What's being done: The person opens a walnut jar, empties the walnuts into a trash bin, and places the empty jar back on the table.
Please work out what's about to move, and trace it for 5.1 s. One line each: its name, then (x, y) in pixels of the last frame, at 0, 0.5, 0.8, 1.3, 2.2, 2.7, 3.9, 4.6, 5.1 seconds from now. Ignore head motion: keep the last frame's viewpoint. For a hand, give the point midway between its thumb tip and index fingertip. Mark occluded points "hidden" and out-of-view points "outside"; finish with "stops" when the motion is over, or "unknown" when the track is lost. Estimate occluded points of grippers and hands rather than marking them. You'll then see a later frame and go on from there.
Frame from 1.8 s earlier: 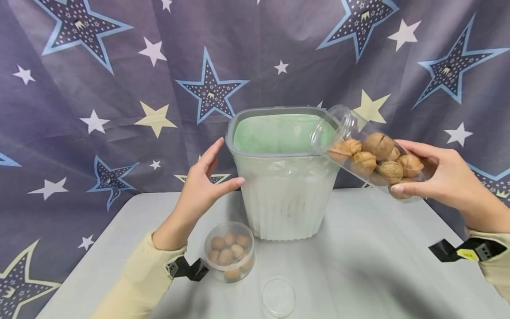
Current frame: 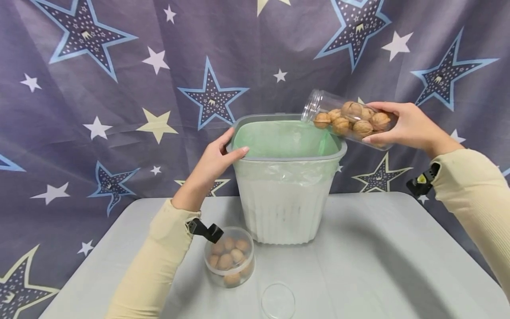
tall clear plastic jar: (351, 120) (349, 119) (348, 118) (346, 117) (344, 118) (337, 118) (331, 118) (325, 122) (325, 121)
bunch of walnuts: (353, 121) (351, 119) (349, 118) (347, 117) (346, 118) (339, 118) (331, 121) (324, 124) (324, 123)
right hand: (359, 124) (358, 123) (357, 121) (353, 120) (350, 119) (347, 117) (343, 117) (337, 118) (335, 120)

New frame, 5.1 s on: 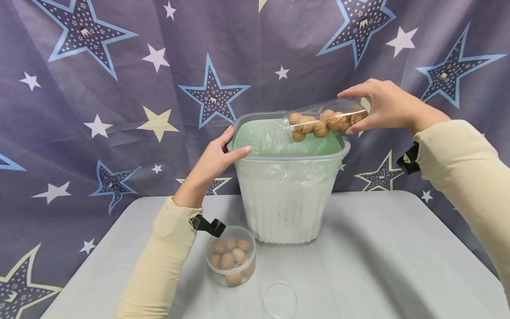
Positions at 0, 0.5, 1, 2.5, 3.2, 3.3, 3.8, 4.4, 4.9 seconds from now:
tall clear plastic jar: (328, 119) (323, 121) (328, 119) (340, 115) (341, 115) (341, 115) (340, 116) (339, 110) (334, 118)
bunch of walnuts: (327, 121) (323, 125) (326, 123) (335, 117) (336, 118) (336, 118) (336, 121) (339, 113) (328, 125)
right hand: (338, 117) (335, 118) (339, 117) (353, 114) (353, 115) (352, 116) (351, 120) (353, 112) (350, 117)

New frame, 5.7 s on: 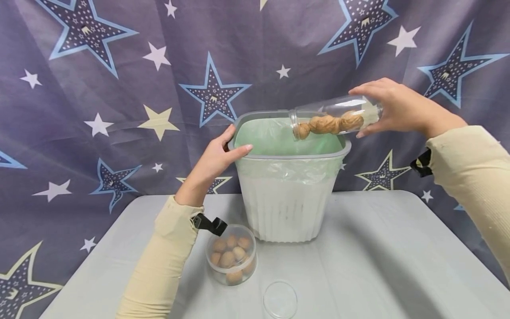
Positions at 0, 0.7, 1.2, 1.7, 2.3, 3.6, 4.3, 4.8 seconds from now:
bunch of walnuts: (328, 125) (325, 123) (322, 126) (319, 123) (313, 127) (307, 126) (301, 131) (300, 132)
right hand: (350, 116) (349, 114) (345, 114) stops

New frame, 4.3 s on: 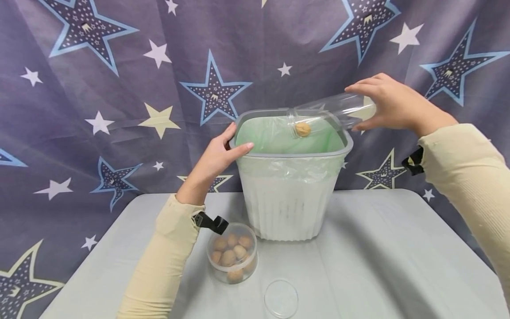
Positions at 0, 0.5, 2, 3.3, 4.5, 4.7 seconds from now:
tall clear plastic jar: (331, 114) (332, 115) (325, 117) (327, 106) (377, 123) (378, 141)
right hand: (345, 112) (345, 112) (339, 110) (343, 102) (375, 146) (372, 161)

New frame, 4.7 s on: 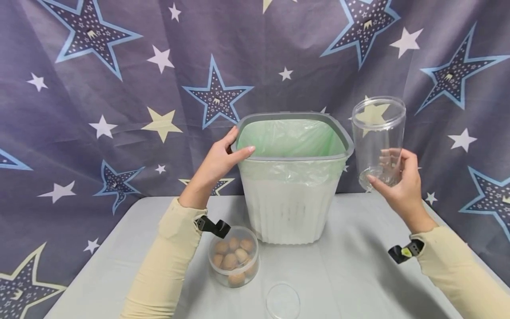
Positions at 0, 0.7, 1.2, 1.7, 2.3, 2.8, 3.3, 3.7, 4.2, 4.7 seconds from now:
tall clear plastic jar: (379, 144) (364, 203) (366, 228) (359, 222) (359, 212) (354, 212) stops
right hand: (373, 165) (357, 219) (354, 230) (347, 229) (349, 218) (347, 220) (346, 222) (352, 221) (358, 234) (351, 244)

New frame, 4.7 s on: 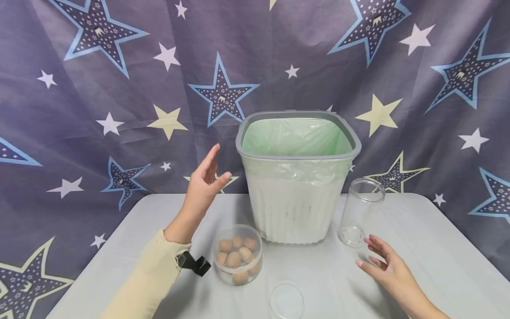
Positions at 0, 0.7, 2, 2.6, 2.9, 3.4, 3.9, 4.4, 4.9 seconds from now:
round lidded container of walnuts: (238, 254) (238, 254) (237, 254) (237, 254) (239, 252) (250, 252) (255, 253) (263, 250) (268, 253)
left hand: (221, 158) (217, 216) (220, 253) (222, 251) (224, 249) (232, 247) (238, 246) (248, 246) (252, 249)
right hand: (356, 245) (308, 253) (248, 246) (243, 245) (246, 244) (258, 243) (264, 243) (270, 239) (273, 245)

